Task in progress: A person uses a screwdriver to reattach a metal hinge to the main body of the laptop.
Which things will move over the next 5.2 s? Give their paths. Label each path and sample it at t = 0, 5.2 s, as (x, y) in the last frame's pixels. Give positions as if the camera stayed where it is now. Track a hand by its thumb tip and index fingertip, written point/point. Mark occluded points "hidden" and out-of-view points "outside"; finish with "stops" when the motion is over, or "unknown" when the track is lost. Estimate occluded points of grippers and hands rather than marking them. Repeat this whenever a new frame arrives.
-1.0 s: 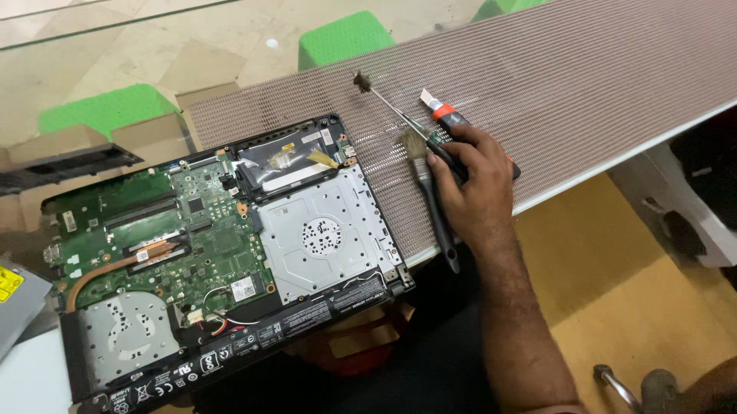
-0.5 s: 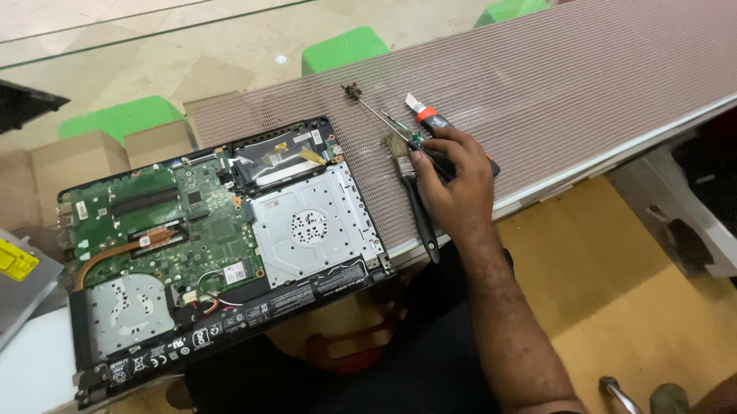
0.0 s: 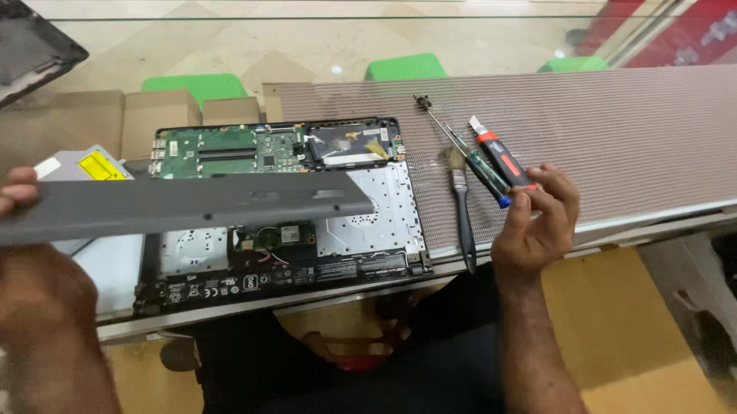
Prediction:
dark gray laptop bottom case: (32, 52) (285, 110)
right hand: (526, 195)/(517, 195) (491, 191)/(486, 157)

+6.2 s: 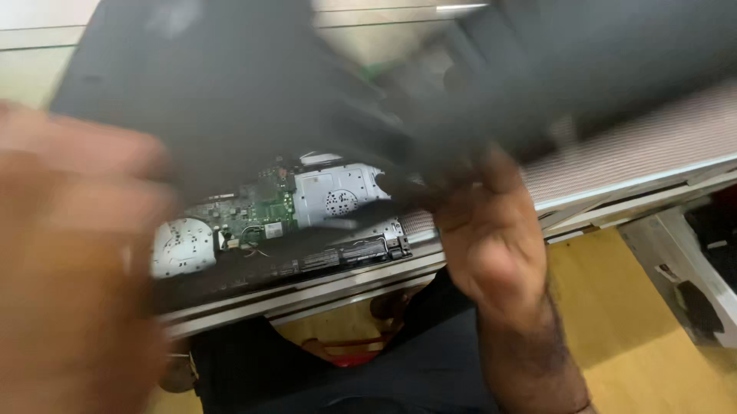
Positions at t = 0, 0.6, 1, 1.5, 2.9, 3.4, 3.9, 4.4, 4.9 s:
dark gray laptop bottom case: (299, 115) (305, 193) (271, 212) (258, 111) (251, 197) (254, 200) stops
left hand: (145, 227)/(198, 193) (144, 200)/(71, 138) (99, 215)/(106, 189) (76, 137)/(56, 99) (111, 239)/(110, 211) (121, 234)/(115, 209) (123, 239)/(116, 214) (132, 237)/(124, 205) (131, 240)/(122, 209)
right hand: (483, 253)/(478, 141) (459, 183)/(440, 147) (434, 161)/(428, 147) (445, 150)/(452, 103) (372, 243)/(388, 182) (368, 258)/(379, 194) (368, 257)/(372, 202) (365, 249)/(369, 200) (366, 259)/(369, 202)

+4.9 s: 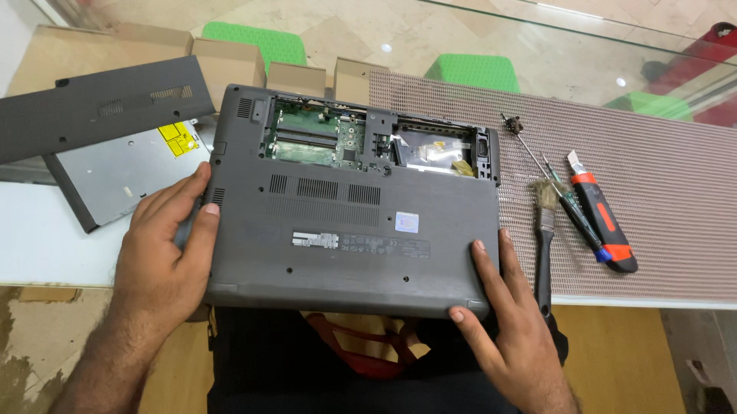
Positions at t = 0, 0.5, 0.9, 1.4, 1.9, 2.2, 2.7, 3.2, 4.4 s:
left hand: (210, 211)/(206, 169) (209, 208)/(208, 169) (208, 207)/(210, 167) (208, 208)/(207, 166) (207, 207)/(206, 165) (208, 207)/(205, 167) (201, 208)/(198, 173) (234, 237)/(223, 178) (205, 228)/(213, 192)
right hand: (457, 310)/(479, 244) (438, 327)/(478, 243) (441, 328)/(476, 243) (438, 328)/(474, 244) (438, 327)/(475, 246) (439, 327)/(475, 244) (439, 324)/(476, 248) (445, 329)/(478, 260) (442, 324)/(476, 254)

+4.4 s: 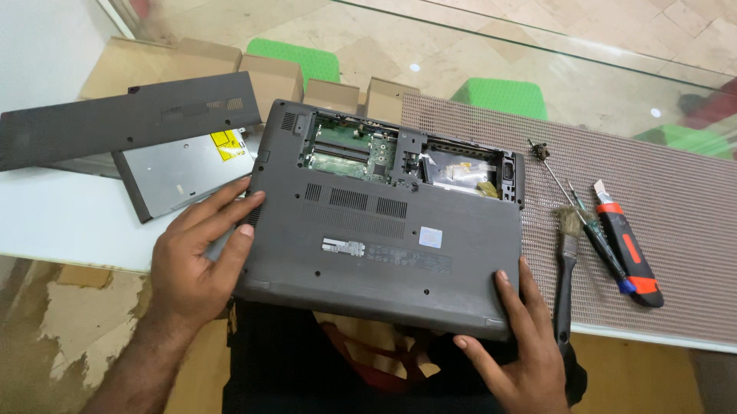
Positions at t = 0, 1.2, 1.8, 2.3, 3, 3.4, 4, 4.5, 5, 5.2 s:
dark gray laptop bottom case: (383, 217) (386, 212) (376, 216) (373, 215) (418, 214) (376, 216) (373, 222) (376, 218) stops
left hand: (248, 228)/(257, 195) (329, 292)/(339, 204) (325, 294)/(331, 209) (315, 288)/(317, 205) unknown
right hand: (461, 340)/(499, 274) (465, 339)/(510, 309) (467, 337)/(499, 317) (472, 341)/(505, 326) (472, 344)/(494, 335) (463, 347)/(493, 339) (463, 348)/(503, 346) (464, 337)/(513, 340) stops

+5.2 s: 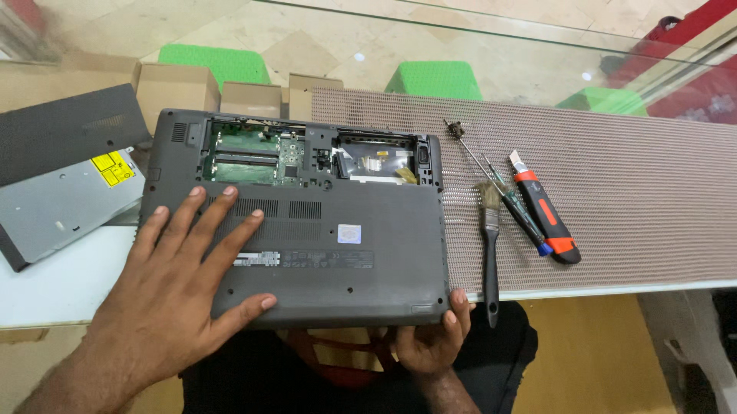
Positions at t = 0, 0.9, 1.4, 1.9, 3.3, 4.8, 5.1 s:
dark gray laptop bottom case: (297, 221) (298, 223) (296, 222) (302, 216) (336, 217) (297, 222) (298, 220)
left hand: (268, 303)/(256, 211) (267, 305)/(258, 217) (264, 303)/(257, 218) (269, 289)/(266, 199) (447, 313)/(475, 231) (145, 338)/(106, 268) (185, 351)/(152, 270)
right hand: (414, 319)/(449, 315) (418, 319)/(449, 317) (414, 320)/(446, 316) (413, 332)/(453, 324) (422, 325)/(455, 318) (427, 317)/(446, 297) (410, 317)/(432, 292)

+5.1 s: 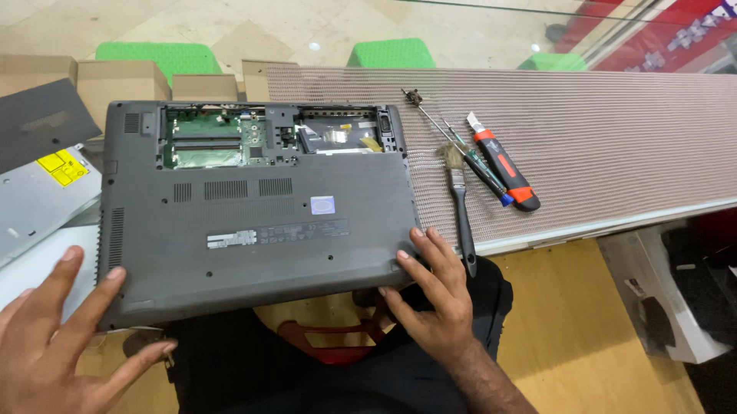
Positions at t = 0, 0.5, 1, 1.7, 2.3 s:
dark gray laptop bottom case: (263, 205) (257, 210) (246, 220) (167, 259) (165, 266)
left hand: (165, 352)/(116, 273) (138, 327)/(115, 293) (144, 331)/(101, 295) (122, 329)/(81, 298) (117, 340)/(79, 309)
right hand: (386, 284)/(401, 256) (393, 282)/(398, 265) (386, 288)/(386, 267) (162, 324)/(106, 312) (152, 336)/(103, 309)

